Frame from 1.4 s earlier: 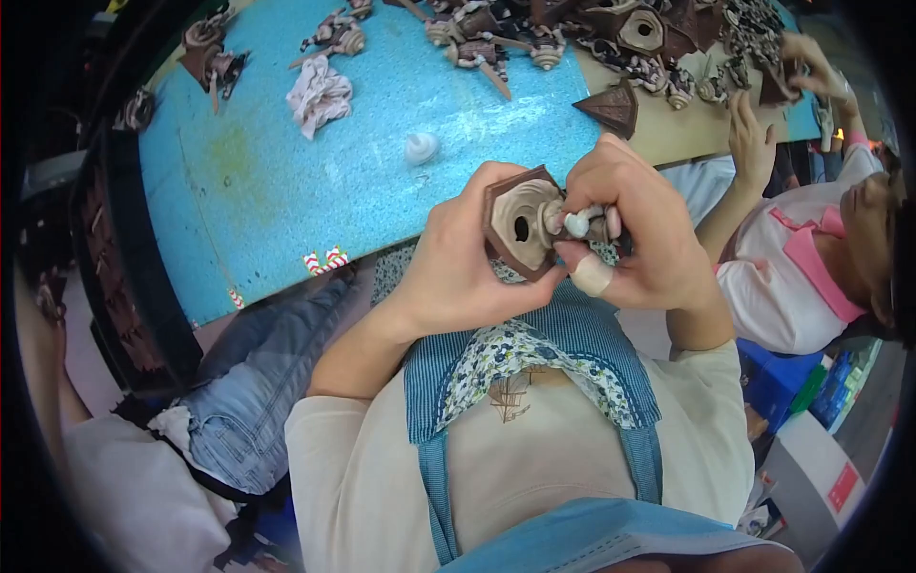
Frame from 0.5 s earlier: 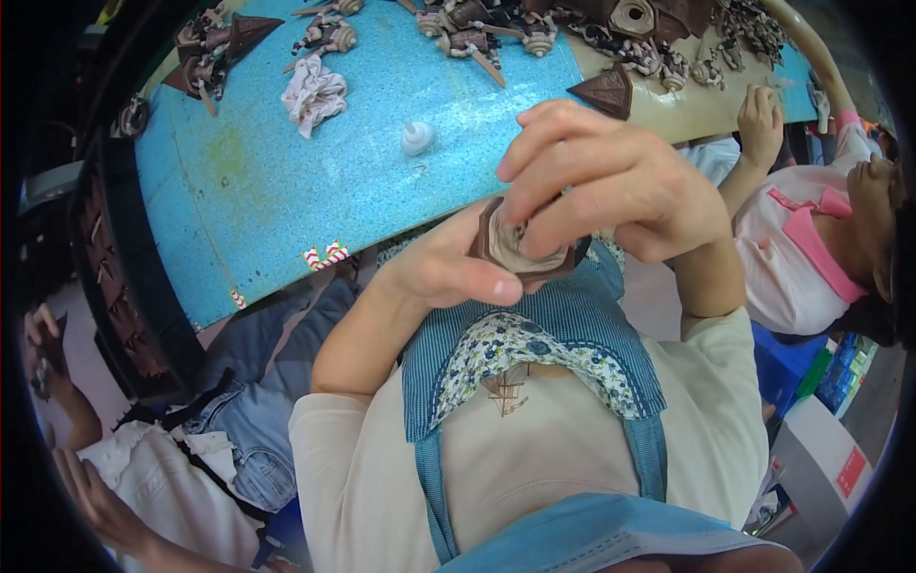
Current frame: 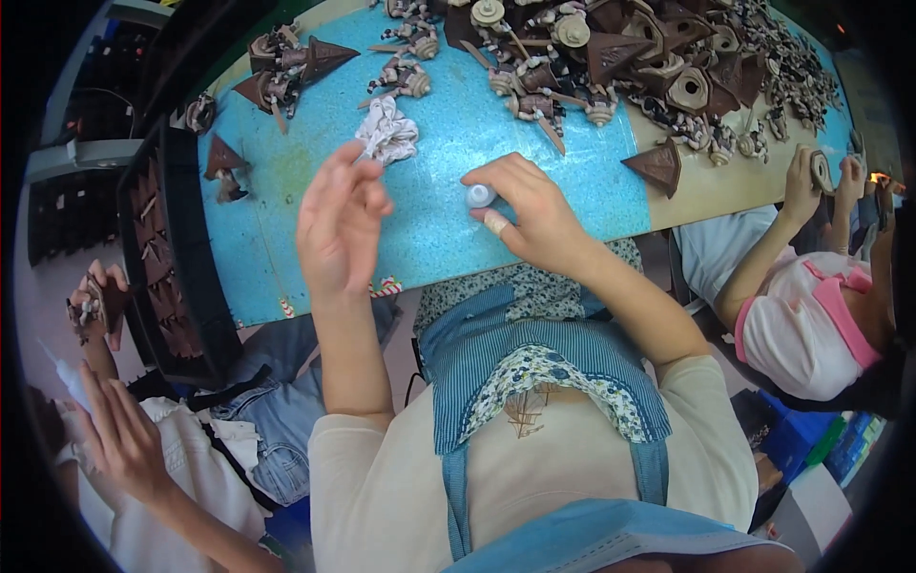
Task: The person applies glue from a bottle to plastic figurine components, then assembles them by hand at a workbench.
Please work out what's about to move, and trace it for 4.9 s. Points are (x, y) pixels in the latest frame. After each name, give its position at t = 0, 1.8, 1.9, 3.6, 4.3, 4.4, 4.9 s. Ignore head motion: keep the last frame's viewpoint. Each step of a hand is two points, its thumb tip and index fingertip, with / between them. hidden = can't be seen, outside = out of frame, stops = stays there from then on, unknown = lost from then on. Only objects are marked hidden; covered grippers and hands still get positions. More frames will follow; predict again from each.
translucent glue bottle: (479, 195) (607, 279) (606, 280) (524, 187) stops
brown hexagonal cone base: hidden (506, 255) (506, 256) (493, 279) (523, 298) (529, 285) (592, 322)
small plastic figurine: hidden hidden hidden (559, 114) (618, 222) (644, 257) (636, 338)
left hand: (336, 183)/(357, 144) (558, 296)/(520, 210) unknown
right hand: (484, 223)/(471, 175) (620, 293)/(624, 251) (619, 294)/(622, 252) (538, 118)/(545, 101) (602, 223)/(623, 171) (621, 253)/(636, 202) (616, 336)/(631, 315)

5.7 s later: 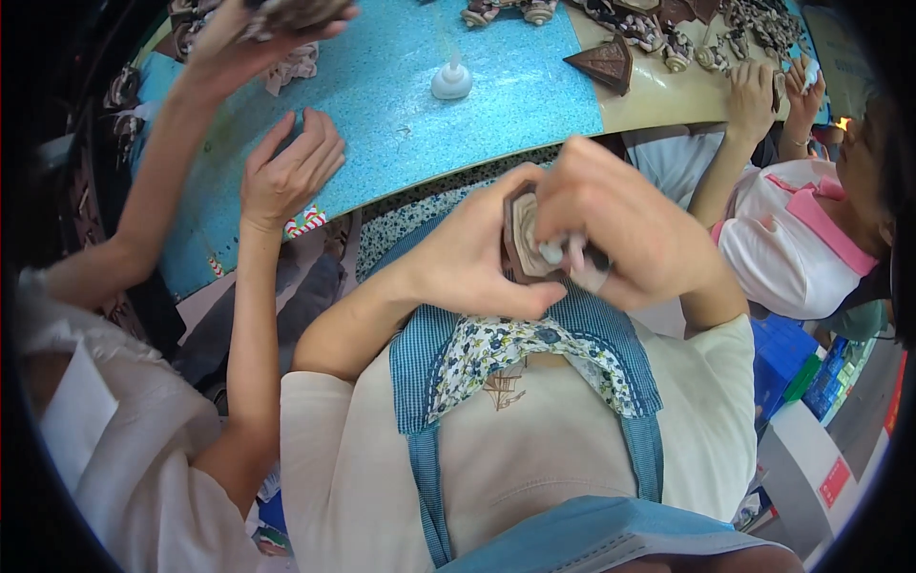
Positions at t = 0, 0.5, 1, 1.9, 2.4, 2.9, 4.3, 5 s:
translucent glue bottle: (451, 80) (451, 80) (451, 80) (640, 104) (615, 144) (588, 172) (428, 64) (428, 64)
brown hexagonal cone base: (528, 235) (512, 232) (130, 135) stops
small plastic figurine: (570, 255) (529, 219) (378, 177) (146, 144) stops
brown hexagonal cone base: hidden hidden hidden outside (464, 174) (477, 177) (329, 119) (339, 113)
left hand: (555, 299)/(568, 201) (525, 274)/(541, 186) (210, 178)/(273, 90) outside (507, 232)/(486, 133) (527, 234)/(491, 137) (409, 120)/(272, 120) (398, 149)/(303, 91)
right hand: (567, 273)/(555, 240) (553, 236)/(515, 188) (469, 115)/(464, 47) (617, 125)/(610, 70) (603, 181)/(609, 128) (599, 213)/(599, 160) (534, 19)/outside (630, 37)/outside

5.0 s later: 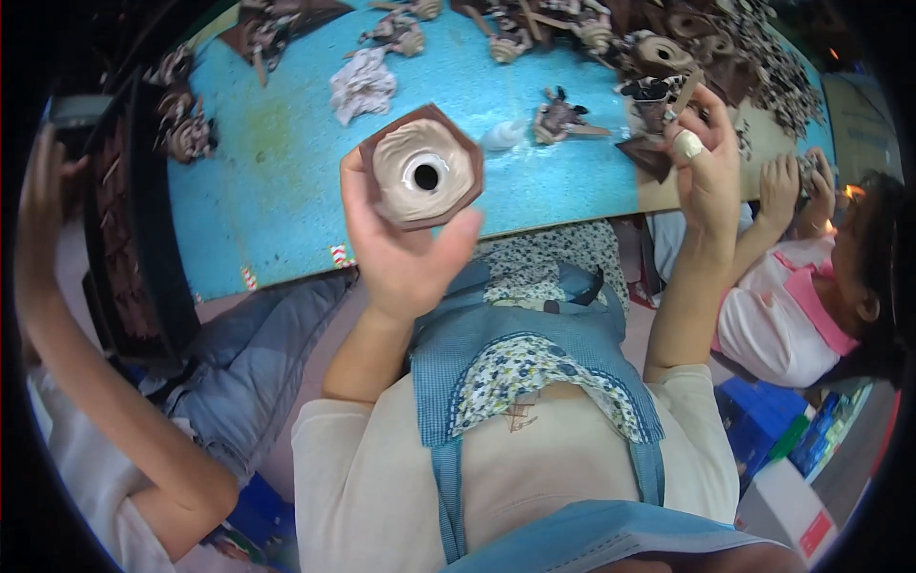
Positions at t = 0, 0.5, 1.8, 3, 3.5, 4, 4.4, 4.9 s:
translucent glue bottle: (504, 136) (504, 136) (504, 136) (504, 136) (504, 136) (504, 136) (579, 145) (581, 160)
brown hexagonal cone base: (422, 169) (532, 233) (586, 263) (573, 244) (572, 277) (196, 126) stops
small plastic figurine: (655, 107) (627, 213) (618, 279) (601, 249) (603, 269) (233, 124) stops
brown hexagonal cone base: hidden hidden hidden hidden hidden hidden outside (430, 15)
left hand: (476, 216)/(386, 136) (583, 259)/(531, 182) (592, 293)/(586, 223) (584, 270)/(576, 205) (559, 337)/(598, 271) (290, 160)/(342, 109) outside (419, 1)/outside
right hand: (672, 126)/(686, 85) (610, 252)/(613, 168) (586, 297)/(607, 268) (604, 229)/(586, 165) (581, 280)/(534, 237) (507, 162)/(515, 113) (553, 168)/(565, 133) (558, 177)/(566, 142)

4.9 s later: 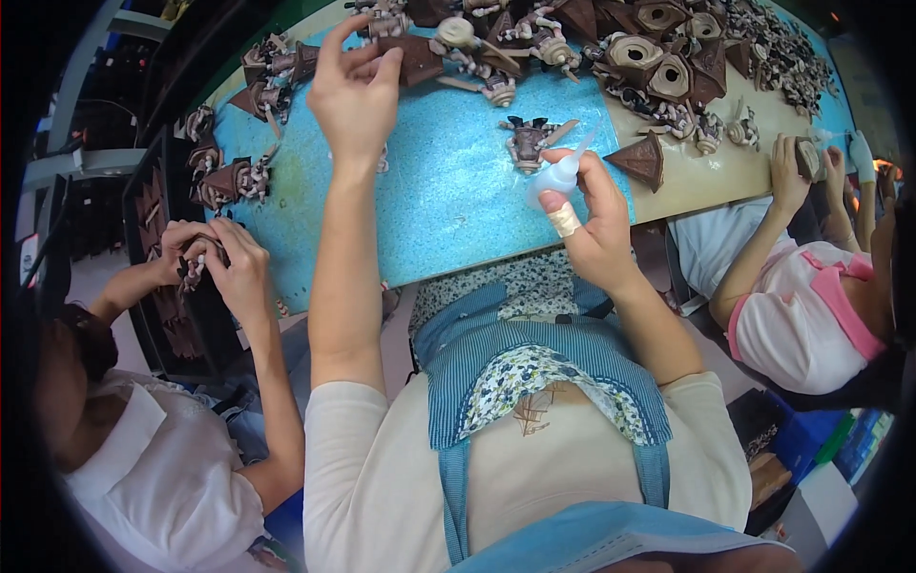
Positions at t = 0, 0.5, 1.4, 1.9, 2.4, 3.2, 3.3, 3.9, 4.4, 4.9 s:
translucent glue bottle: (555, 180) (562, 189) (586, 270) (577, 281) (624, 213) (576, 105) stops
brown hexagonal cone base: (412, 59) (449, 166) (503, 264) (508, 270) (492, 256) (426, 222) (425, 228) (465, 226) (505, 245) (532, 259)
small plastic figurine with sword: (531, 142) (531, 142) (531, 142) (531, 142) (531, 142) (531, 142) (531, 131) (570, 216) (610, 239) (553, 294)
left hand: (398, 49)/(375, 28) (414, 177)/(410, 183) (529, 323)/(517, 227) (532, 334)/(527, 240) (528, 307)/(497, 227) (472, 227)/(393, 194) (478, 225)/(388, 205) (515, 277)/(474, 188) (559, 301)/(513, 208) (569, 281)/(536, 217)
right hand: (542, 198)/(547, 164) (553, 198)/(545, 164) (596, 300)/(604, 246) (608, 308)/(602, 260) (620, 237)/(627, 197) (538, 149)/(562, 118) (515, 141)/(549, 113) (589, 246)/(584, 155) (595, 261)/(599, 211) (549, 311)/(542, 280)

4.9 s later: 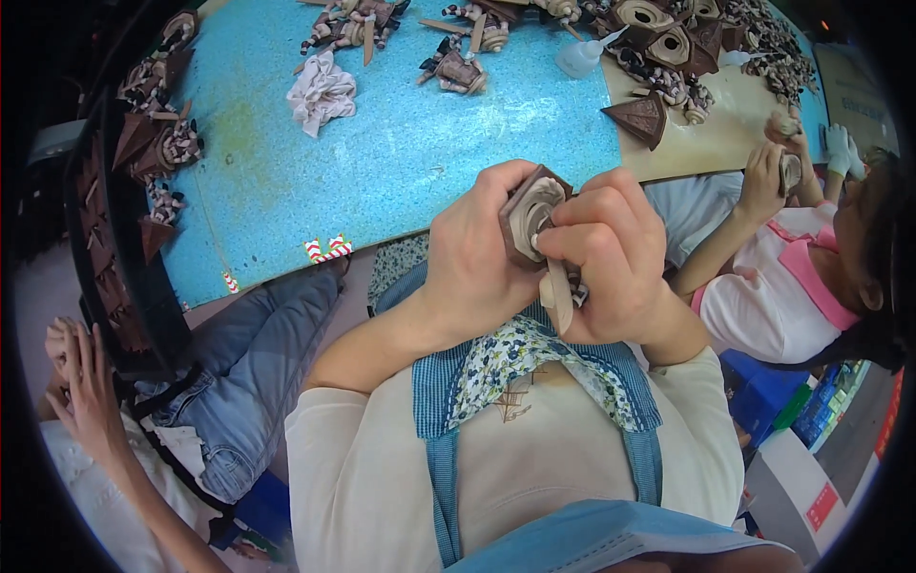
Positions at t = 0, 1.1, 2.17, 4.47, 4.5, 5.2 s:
translucent glue bottle: (580, 57) (580, 57) (623, 114) (606, 75) stops
brown hexagonal cone base: (534, 218) (440, 204) (202, 120) stops
small plastic figurine with sword: (564, 258) (454, 178) (221, 151) stops
brown hexagonal cone base: hidden hidden (428, 116) (428, 183) (424, 185) (439, 197)
small plastic figurine with sword: hidden hidden hidden (515, 83) (515, 84) (616, 170)
left hand: (565, 244)/(537, 171) (477, 255)/(454, 161) (465, 136)/(418, 91) (488, 179)/(388, 173) (487, 179)/(383, 178) (522, 205)/(374, 168)
right hand: (548, 277)/(552, 242) (514, 239)/(529, 170) (614, 120)/(603, 87) (503, 96)/(545, 79) (501, 96)/(545, 79) (611, 197)/(607, 154)

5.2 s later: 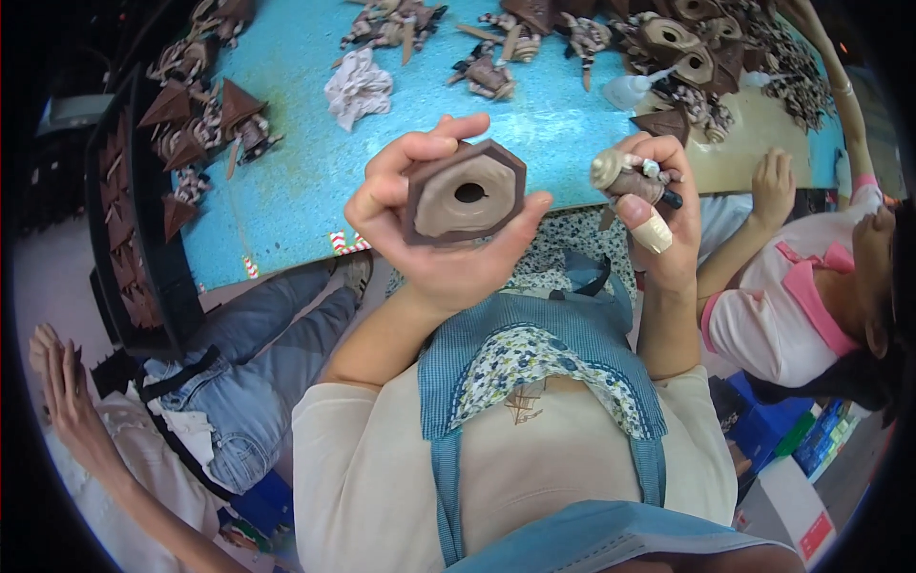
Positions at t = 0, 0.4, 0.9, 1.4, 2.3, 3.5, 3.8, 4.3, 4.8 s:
translucent glue bottle: (625, 90) (625, 90) (625, 90) (625, 90) (628, 115) (635, 195) (650, 208) (638, 195) (617, 155)
brown hexagonal cone base: (465, 193) (548, 204) (548, 227) (491, 215) hidden hidden hidden hidden hidden
small plastic figurine with sword: (633, 179) (616, 213) (577, 240) (507, 169) hidden hidden hidden hidden hidden
brown hexagonal cone base: hidden hidden hidden hidden (527, 96) hidden hidden (484, 258) (438, 165)
left hand: (542, 208)/(407, 160) (585, 246)/(553, 159) (580, 242)/(554, 179) (438, 268)/(508, 204) (502, 129)/(506, 102) (511, 242)/(507, 212) (519, 225)/(516, 193) (489, 283)/(475, 256) (464, 180)/(426, 130)
right hand: (626, 204)/(624, 165) (596, 235)/(611, 195) (571, 261)/(580, 227) (608, 232)/(571, 186) (631, 112)/(646, 81) (625, 225)/(643, 165) (638, 235)/(654, 179) (631, 213)/(638, 169) (617, 173)/(618, 137)

